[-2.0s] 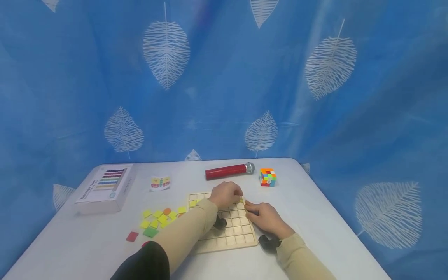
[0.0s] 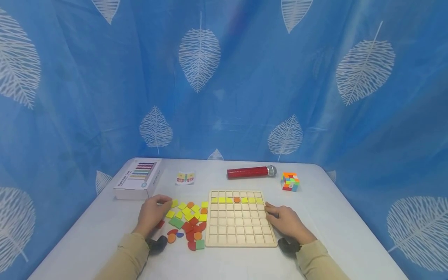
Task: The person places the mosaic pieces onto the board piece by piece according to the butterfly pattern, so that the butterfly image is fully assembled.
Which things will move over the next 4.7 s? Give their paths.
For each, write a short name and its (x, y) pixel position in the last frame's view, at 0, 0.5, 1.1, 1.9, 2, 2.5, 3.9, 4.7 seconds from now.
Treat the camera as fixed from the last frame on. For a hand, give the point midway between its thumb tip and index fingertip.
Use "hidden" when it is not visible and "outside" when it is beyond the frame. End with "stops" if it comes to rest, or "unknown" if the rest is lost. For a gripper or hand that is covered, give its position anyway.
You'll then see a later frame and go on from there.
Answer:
yellow square tile: (174, 204) (189, 201) (215, 203) stops
orange round tile: (190, 205) (190, 205) (190, 205) (190, 205) (190, 205) (192, 205) (205, 204) (222, 205)
left hand: (172, 203) (187, 199) (214, 202) (209, 203) (198, 197) (191, 206) (205, 203) (222, 204)

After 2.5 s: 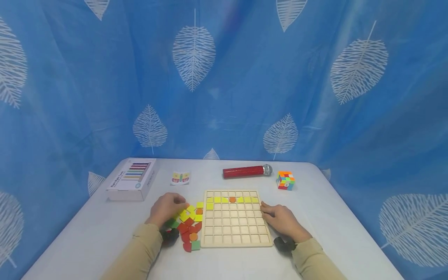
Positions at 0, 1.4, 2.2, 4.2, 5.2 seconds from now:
orange round tile: (187, 205) (200, 204) (218, 205) stops
left hand: (186, 206) (201, 203) (218, 204) (220, 210) (166, 217)

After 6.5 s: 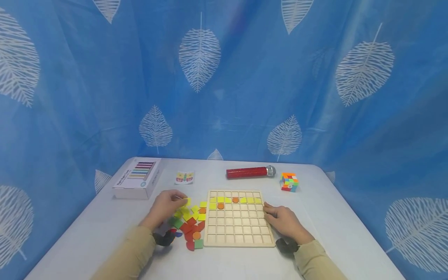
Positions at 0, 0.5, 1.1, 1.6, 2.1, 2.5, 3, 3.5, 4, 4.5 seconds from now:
yellow square tile: (187, 201) (220, 201) (229, 205) stops
green square tile: (174, 221) (174, 221) (174, 221) (174, 221) (174, 221) (174, 221) (174, 221) (175, 220) (175, 218) (178, 210)
left hand: (188, 202) (219, 201) (229, 204) (228, 206) (207, 197) (185, 209) (171, 224) (172, 226) (173, 223) (177, 210)

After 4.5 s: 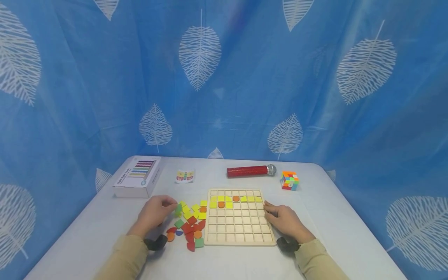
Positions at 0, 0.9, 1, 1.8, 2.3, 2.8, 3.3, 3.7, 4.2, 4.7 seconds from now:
green square tile: (178, 208) (220, 202) (225, 203) (237, 204) stops
yellow square tile: (183, 205) (183, 205) (183, 205) (183, 205) (183, 205) (182, 205) (181, 205) (182, 204) (183, 203) (195, 197)
left hand: (178, 209) (221, 201) (225, 201) (237, 203) (238, 205) (198, 199) (181, 206) (181, 207) (183, 206) (195, 197)

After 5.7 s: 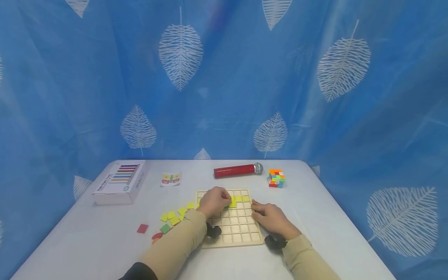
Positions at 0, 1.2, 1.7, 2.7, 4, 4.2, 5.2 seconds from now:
orange round tile: (189, 211) (189, 211) (190, 211) (190, 211) (208, 204) (222, 201) (240, 204)
left hand: (230, 203) (181, 220) (192, 215) (191, 216) (210, 204) (221, 202) (241, 206)

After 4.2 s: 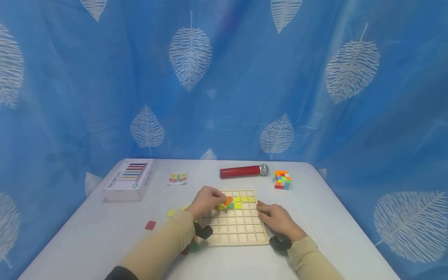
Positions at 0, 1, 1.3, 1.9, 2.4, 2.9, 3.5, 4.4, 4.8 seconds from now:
orange round tile: (228, 201) (246, 205) stops
yellow square tile: hidden (178, 213) (178, 213) (178, 213) (179, 212) (179, 212) (179, 210) (232, 198) (251, 203)
left hand: (227, 202) (247, 206) (248, 207) (248, 210) (210, 198) (178, 215) (179, 214) (231, 197) (251, 201)

